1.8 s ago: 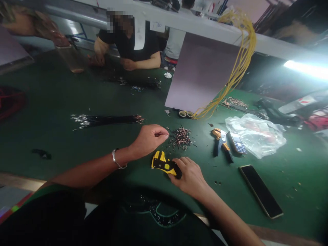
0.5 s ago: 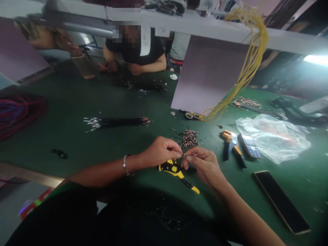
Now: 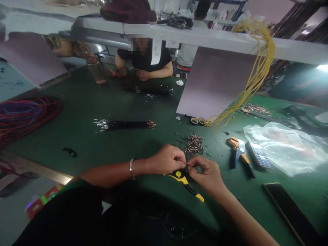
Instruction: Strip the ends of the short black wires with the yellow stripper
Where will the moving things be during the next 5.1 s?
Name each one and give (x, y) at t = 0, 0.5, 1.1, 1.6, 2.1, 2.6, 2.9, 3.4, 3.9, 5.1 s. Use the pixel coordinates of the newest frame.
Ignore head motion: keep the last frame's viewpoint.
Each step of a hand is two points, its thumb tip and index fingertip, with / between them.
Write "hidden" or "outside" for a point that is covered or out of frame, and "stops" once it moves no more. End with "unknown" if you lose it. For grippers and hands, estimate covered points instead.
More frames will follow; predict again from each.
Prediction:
left hand: (183, 165)/(185, 168) (185, 168)/(184, 170) (181, 167)/(185, 170) (182, 169)/(184, 170) (188, 168)/(186, 166) (190, 161)/(188, 159) (194, 162)/(189, 164) (195, 160)/(190, 162) (194, 162)/(184, 163) (187, 165)/(180, 164)
right hand: (191, 167)/(189, 170) (189, 169)/(188, 170) (192, 168)/(188, 171) (190, 171)/(189, 175) (191, 170)/(191, 172) (188, 166)/(189, 168) (186, 169)/(188, 171) (186, 169)/(187, 169) (185, 171)/(185, 173) (179, 168)/(181, 170)

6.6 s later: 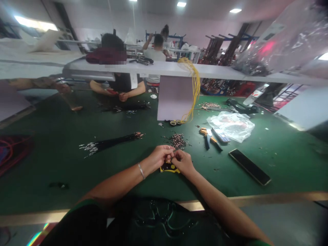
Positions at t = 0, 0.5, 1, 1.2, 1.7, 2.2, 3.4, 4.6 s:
short black wire: (174, 152) (175, 151) (176, 152) (177, 152) (175, 151) (170, 149) (169, 159) (169, 162)
left hand: (175, 151)/(174, 150) (175, 150)/(175, 150) (177, 151)/(175, 151) (178, 150)/(175, 152) (174, 146)/(174, 145) (167, 150)/(169, 148) (168, 159)/(170, 163) (166, 161)/(168, 164)
right hand: (174, 158)/(175, 160) (175, 157)/(176, 160) (175, 157)/(177, 158) (175, 159)/(177, 160) (176, 154)/(176, 155) (172, 151)/(172, 154) (172, 160)/(172, 162) (174, 167)/(174, 161)

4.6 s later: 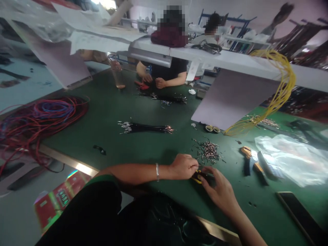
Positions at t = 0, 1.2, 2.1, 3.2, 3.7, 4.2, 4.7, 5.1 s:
yellow and black wire stripper: (202, 178) (215, 172) (214, 176) (216, 171) (219, 174) (217, 173) stops
short black wire: (198, 168) (190, 147) (181, 168) (197, 148) (203, 150) stops
left hand: (195, 166)/(196, 170) (190, 146)/(188, 147) (182, 172)/(180, 172) (196, 149)/(196, 150) (199, 150)/(202, 151) stops
right hand: (203, 177)/(203, 170) (217, 186)/(208, 167) (220, 195)/(209, 182) (220, 188)/(208, 172) (220, 191)/(207, 173) (218, 189)/(204, 173) (217, 187)/(204, 172) (215, 185)/(204, 171)

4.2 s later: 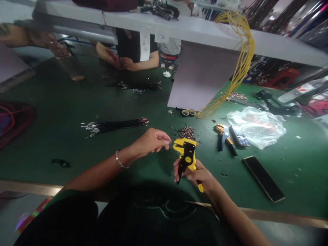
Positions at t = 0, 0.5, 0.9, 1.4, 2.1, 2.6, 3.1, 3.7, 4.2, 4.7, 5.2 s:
yellow and black wire stripper: (189, 161) (187, 160) (187, 159) (187, 155) (186, 156) (186, 157) (186, 158) (184, 157) (182, 158) (184, 159) (184, 161)
short black wire: (171, 143) (171, 144) (171, 142) (170, 139) (169, 140) (169, 141) (169, 141) (167, 140) (167, 139) (167, 135) (170, 137)
left hand: (170, 143)/(172, 143) (171, 144)/(172, 145) (170, 142)/(171, 143) (169, 141)/(170, 140) (168, 140)/(168, 141) (168, 141)/(168, 142) (168, 141)/(167, 141) (167, 141)/(167, 141) (166, 139)/(165, 140) (166, 135)/(165, 135) (171, 137)/(167, 139)
right hand: (188, 179)/(175, 165) (186, 178)/(175, 165) (185, 175)/(176, 162) (183, 167)/(177, 155) (183, 172)/(174, 160) (183, 172)/(175, 162) (182, 171)/(175, 162) (180, 172)/(177, 166) (177, 169)/(176, 165) stops

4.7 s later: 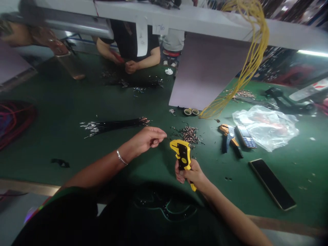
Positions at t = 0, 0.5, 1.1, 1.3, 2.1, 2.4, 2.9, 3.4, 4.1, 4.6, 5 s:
short black wire: (167, 137) (170, 138) (168, 137) (170, 137) (173, 140) (171, 140) (171, 141) (171, 140) (170, 139) stops
left hand: (166, 137)/(165, 136) (171, 138)/(167, 140) (168, 136)/(166, 138) (169, 138)/(168, 139) (171, 140)/(171, 141) (171, 139)/(171, 141) (171, 140)/(171, 141) (170, 139)/(170, 141) (171, 138)/(169, 141) stops

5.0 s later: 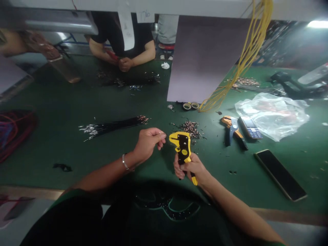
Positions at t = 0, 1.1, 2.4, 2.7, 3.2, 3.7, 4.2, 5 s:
yellow and black wire stripper: (184, 154) (184, 154) (193, 139) (193, 140) (192, 142) (187, 145) (177, 143) (176, 159)
short black wire: (167, 135) (165, 136) (177, 147) (177, 147) (176, 150) (172, 147) (162, 130) (173, 145)
left hand: (166, 135)/(164, 138) (166, 135)/(164, 138) (175, 147)/(177, 148) (176, 147)/(176, 147) (174, 151)/(176, 149) (172, 149)/(174, 151) (162, 131)/(164, 131) (172, 147)/(173, 147)
right hand: (179, 169)/(176, 164) (180, 169)/(177, 163) (181, 149)/(182, 141) (180, 150)/(181, 143) (180, 151)/(181, 148) (178, 155)/(177, 146) (176, 152)/(177, 146) (177, 148)/(172, 147)

